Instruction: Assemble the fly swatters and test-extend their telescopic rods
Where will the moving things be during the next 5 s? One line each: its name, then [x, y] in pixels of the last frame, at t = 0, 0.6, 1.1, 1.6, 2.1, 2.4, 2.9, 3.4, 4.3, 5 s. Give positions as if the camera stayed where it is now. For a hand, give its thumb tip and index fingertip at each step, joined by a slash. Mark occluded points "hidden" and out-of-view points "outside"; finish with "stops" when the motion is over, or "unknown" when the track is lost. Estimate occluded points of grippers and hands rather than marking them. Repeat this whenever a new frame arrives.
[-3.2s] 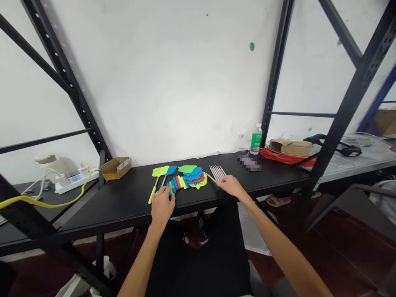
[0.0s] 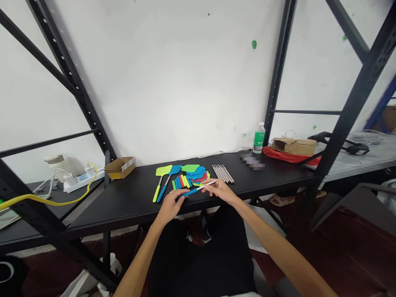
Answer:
blue plastic handle grip: [189, 193] [186, 190] [179, 192] [172, 189] [170, 190] [170, 190] [170, 191] [172, 189] [171, 189] [174, 191]
silver telescopic rod: [209, 184] [205, 185] [202, 186] [190, 174] [189, 175] [189, 174] [190, 175] [190, 174] [189, 175] [196, 181]
blue fly swatter head: [196, 175] [196, 175] [196, 175] [196, 175] [196, 176] [197, 175] [216, 181] [216, 182] [226, 172] [221, 177]
left hand: [184, 196]/[189, 191] [180, 190]/[185, 186] [183, 193]/[185, 189] [174, 189]/[176, 185] [174, 189]/[176, 185] [173, 189]/[176, 185] [173, 189]/[176, 185] [174, 188]/[176, 184] [174, 188]/[177, 185] [178, 190]/[180, 187]
right hand: [205, 186]/[202, 184] [207, 186]/[205, 185] [206, 187]/[203, 185] [201, 186]/[197, 183] [199, 183]/[197, 182] [202, 179]/[200, 178] [218, 174]/[218, 171] [220, 184]/[215, 175] [229, 165]/[230, 162] [223, 171]/[224, 171]

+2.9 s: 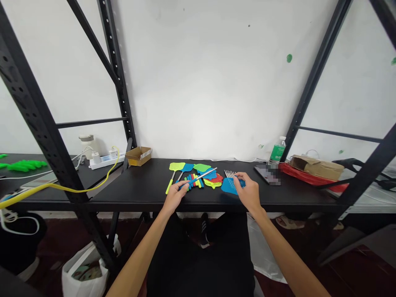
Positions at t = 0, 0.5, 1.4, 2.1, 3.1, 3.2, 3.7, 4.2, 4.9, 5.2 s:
blue plastic handle grip: [184, 186] [186, 184] [186, 184] [189, 186] [192, 187] [192, 187] [192, 187] [192, 189] stops
silver telescopic rod: [205, 174] [206, 173] [205, 174] [212, 181] [212, 185] stops
blue fly swatter head: [231, 186] [230, 187] [243, 178] [236, 183] [237, 184] [237, 184] [236, 184] stops
left hand: [189, 184]/[190, 181] [189, 184]/[191, 181] [190, 184]/[191, 181] [193, 186]/[194, 184] [194, 188]/[194, 185] [194, 188]/[194, 185] [194, 189]/[194, 186] [194, 189]/[195, 187] [194, 189]/[194, 190] [197, 192]/[196, 190]
right hand: [235, 178]/[235, 176] [234, 190]/[230, 179] [247, 172]/[248, 169] [240, 177]/[239, 177] [241, 177]/[240, 177] [241, 178]/[240, 177] [238, 179]/[237, 180] [238, 180]/[237, 180] [236, 181]/[236, 180] [235, 182]/[236, 181]

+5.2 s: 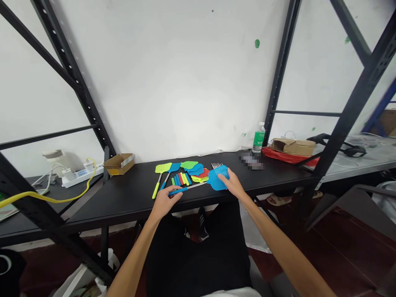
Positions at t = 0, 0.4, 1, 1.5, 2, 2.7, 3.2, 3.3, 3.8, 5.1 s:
blue plastic handle grip: [178, 191] [178, 191] [179, 192] [178, 190] [143, 187] [149, 190] [150, 189] [150, 190] stops
silver telescopic rod: [197, 185] [197, 185] [198, 185] [196, 184] [153, 177] stops
blue fly swatter head: [219, 178] [218, 178] [219, 178] [217, 178] [162, 168] [158, 170] stops
silver telescopic rod: hidden hidden hidden hidden [215, 170] [215, 170] [215, 170] [215, 170] [215, 170] [214, 178]
left hand: [182, 192]/[182, 190] [183, 192]/[182, 190] [183, 191]/[183, 190] [180, 191]/[181, 185] [144, 188]/[149, 183] [155, 188]/[154, 187] [156, 186]/[154, 183] [159, 186]/[159, 181] [178, 191]/[180, 185] [169, 192]/[171, 185]
right hand: [220, 175]/[221, 174] [219, 175]/[221, 176] [220, 174]/[220, 174] [221, 171]/[219, 171] [220, 172]/[217, 171] [218, 175]/[215, 173] [216, 180]/[214, 179] [216, 181]/[215, 180] [216, 181]/[214, 181] [217, 184]/[221, 187]

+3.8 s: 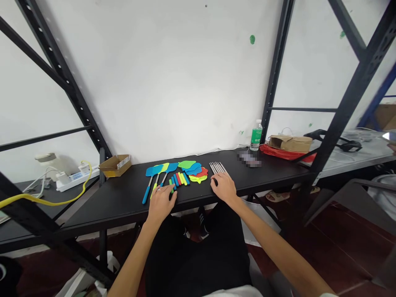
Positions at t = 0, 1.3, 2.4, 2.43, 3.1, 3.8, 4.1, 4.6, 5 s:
green plastic handle grip: [171, 183] [167, 190] [173, 183] [173, 183] [178, 189] [181, 192] stops
silver telescopic rod: [213, 169] [212, 178] [215, 180] [215, 180] [216, 168] [214, 175] [210, 176] [204, 180] [203, 180]
left hand: [176, 192]/[177, 186] [167, 193]/[169, 186] [168, 188]/[171, 179] [169, 188]/[172, 178] [177, 192]/[180, 186] [177, 193]/[184, 189] stops
right hand: [214, 180]/[212, 180] [215, 183]/[219, 186] [217, 182]/[221, 188] [216, 181]/[220, 187] [216, 171]/[219, 176] [212, 174]/[212, 175] [213, 172]/[209, 175] [210, 176]/[206, 179] [209, 178]/[209, 179]

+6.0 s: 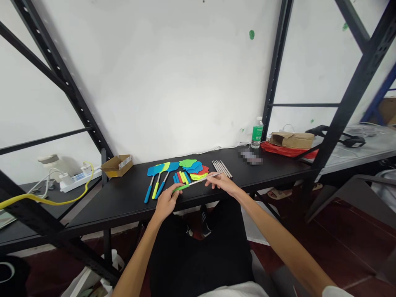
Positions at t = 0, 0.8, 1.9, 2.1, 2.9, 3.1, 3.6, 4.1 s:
green plastic handle grip: [181, 188] [162, 183] [162, 186] [163, 187] [163, 188] [163, 188] [163, 188] [172, 191]
silver telescopic rod: [204, 179] [155, 156] [167, 163] [169, 164] [170, 165] [170, 165] [171, 166] [192, 178]
green fly swatter head: [188, 163] [188, 163] [188, 163] [184, 164] [188, 167] [188, 168] [189, 157] [222, 166]
left hand: [179, 191]/[184, 185] [165, 184]/[162, 179] [164, 183]/[163, 180] [164, 184]/[164, 183] [163, 184]/[165, 184] [163, 184]/[165, 184] [163, 184]/[166, 184] [177, 190]/[178, 189]
right hand: [208, 178]/[206, 180] [209, 176]/[206, 178] [193, 169]/[192, 167] [186, 170]/[187, 164] [187, 170]/[189, 166] [189, 171]/[190, 169] [192, 157]/[192, 159] [227, 163]/[225, 165]

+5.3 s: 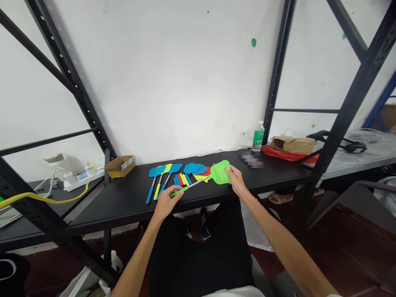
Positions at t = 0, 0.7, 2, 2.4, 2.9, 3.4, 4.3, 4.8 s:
green plastic handle grip: [178, 192] [178, 192] [179, 192] [179, 192] [178, 192] [178, 193] [180, 193] [167, 186]
silver telescopic rod: [199, 182] [197, 184] [198, 184] [198, 184] [197, 185] [196, 185] [196, 186] [178, 173]
green fly swatter head: [221, 172] [219, 174] [219, 174] [219, 174] [218, 175] [216, 175] [216, 175] [193, 154]
left hand: [183, 191]/[183, 191] [182, 191]/[183, 191] [183, 193]/[183, 191] [183, 192]/[183, 191] [183, 191]/[184, 193] [183, 192]/[183, 193] [184, 194]/[184, 192] [171, 186]/[175, 184]
right hand: [226, 167]/[222, 167] [224, 169]/[220, 170] [224, 169]/[219, 169] [224, 169]/[219, 169] [223, 170]/[218, 169] [219, 174]/[216, 170] [219, 173]/[217, 170] [224, 169]/[221, 166]

